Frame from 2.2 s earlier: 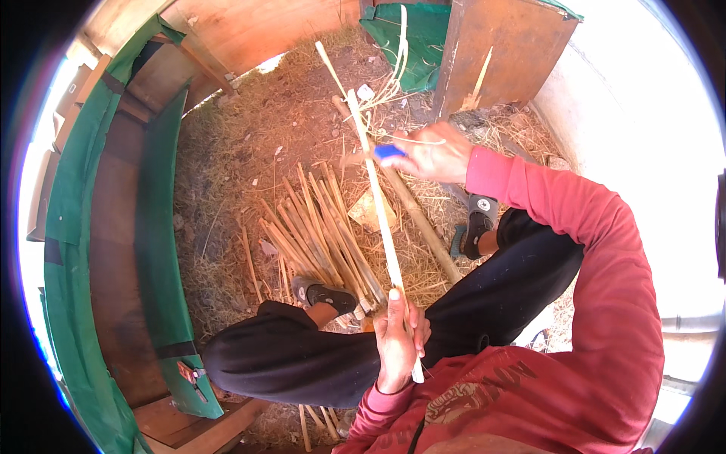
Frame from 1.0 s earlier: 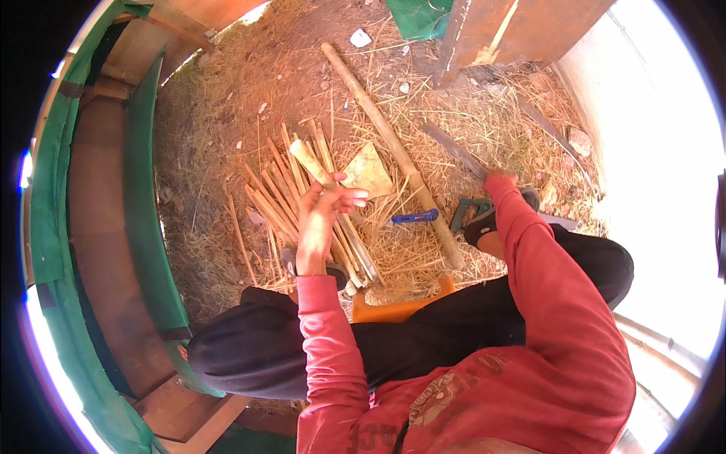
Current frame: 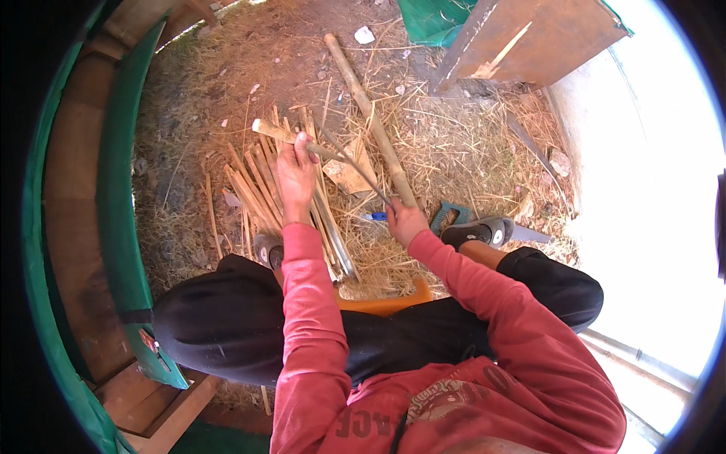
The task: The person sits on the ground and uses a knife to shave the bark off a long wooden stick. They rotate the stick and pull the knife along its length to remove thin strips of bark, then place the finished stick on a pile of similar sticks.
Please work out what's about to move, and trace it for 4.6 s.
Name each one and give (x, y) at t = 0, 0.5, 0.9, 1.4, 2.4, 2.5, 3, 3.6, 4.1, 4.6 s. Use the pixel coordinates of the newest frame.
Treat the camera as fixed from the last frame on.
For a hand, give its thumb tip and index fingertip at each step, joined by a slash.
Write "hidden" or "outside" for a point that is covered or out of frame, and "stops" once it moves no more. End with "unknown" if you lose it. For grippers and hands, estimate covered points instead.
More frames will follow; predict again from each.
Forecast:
pale split bamboo stick: (304, 144) (304, 148) (306, 146) (291, 152) (290, 152) (289, 153) (290, 151) (295, 147) (290, 152) (283, 160)
long dark machete: (363, 176) (364, 168) (365, 161) (371, 185) (371, 186) (375, 179) (364, 186) (362, 183) (366, 170) (359, 175)
left hand: (302, 134)/(310, 143) (299, 135)/(308, 144) (304, 136)/(310, 144) (289, 142)/(297, 149) (288, 138)/(287, 149) (287, 138)/(287, 149) (290, 134)/(291, 147) (293, 133)/(295, 145) (287, 136)/(290, 147) (281, 139)/(279, 152)

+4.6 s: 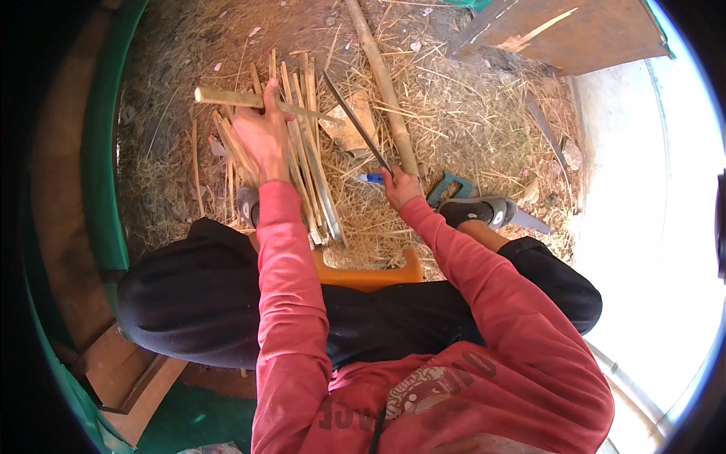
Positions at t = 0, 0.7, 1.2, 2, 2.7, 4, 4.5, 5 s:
pale split bamboo stick: (275, 106) (273, 100) (273, 108) (291, 98) (303, 102) (297, 109) (284, 116) (275, 121)
long dark machete: (361, 131) (367, 131) (375, 127) (383, 119) (407, 154) (408, 148) (414, 166) (409, 177)
left hand: (275, 82)/(271, 97) (276, 94)/(272, 92) (283, 97)/(276, 101) (303, 92)/(291, 93) (313, 95)/(301, 97) (311, 98)/(298, 102) (291, 107)/(278, 114) (278, 107)/(269, 115)
right hand: (384, 170)/(390, 174) (380, 174)/(383, 177) (379, 173)/(383, 176) (382, 165)/(385, 166) (384, 164)/(390, 166) (387, 165)/(394, 169) (390, 177)/(395, 179) (393, 186)/(400, 188)

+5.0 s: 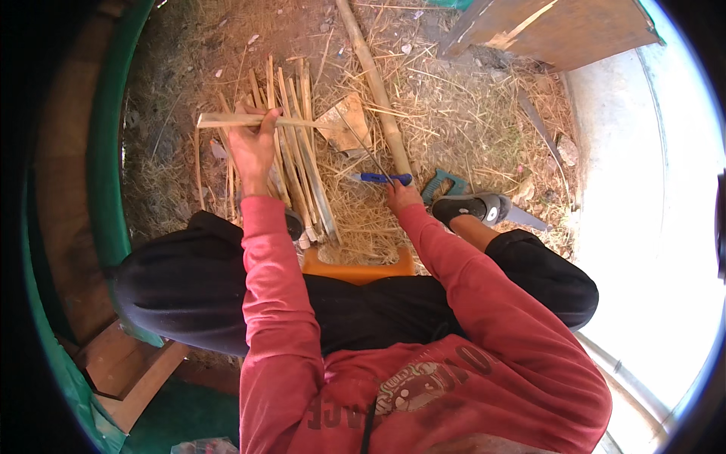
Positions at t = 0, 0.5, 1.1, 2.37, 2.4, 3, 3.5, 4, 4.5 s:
pale split bamboo stick: (270, 120) (250, 115) (223, 130) (254, 104) (248, 109) (195, 128) (218, 136) (225, 157) (316, 144)
blue utility knife: (380, 178) (380, 178) (379, 162) (412, 353) (399, 338) (117, 147) (200, 97) (167, 141) outside
long dark machete: (369, 153) (435, 120) (435, 103) stops
left hand: (273, 107)/(264, 114) (235, 100)/(229, 101) (117, 134)/(122, 125) (242, 168)/(279, 198) (239, 169)/(275, 207) (202, 193)/(237, 202) (217, 171)/(247, 200) (219, 184)/(250, 212) (288, 225)/(306, 261)
right hand: (387, 184)/(395, 186) (426, 151)/(435, 153) (394, 170)/(393, 159) (408, 221)/(415, 182) (402, 214)/(414, 166) (255, 132)/(275, 88) (273, 94)/(288, 48) (285, 119)/(306, 73) outside

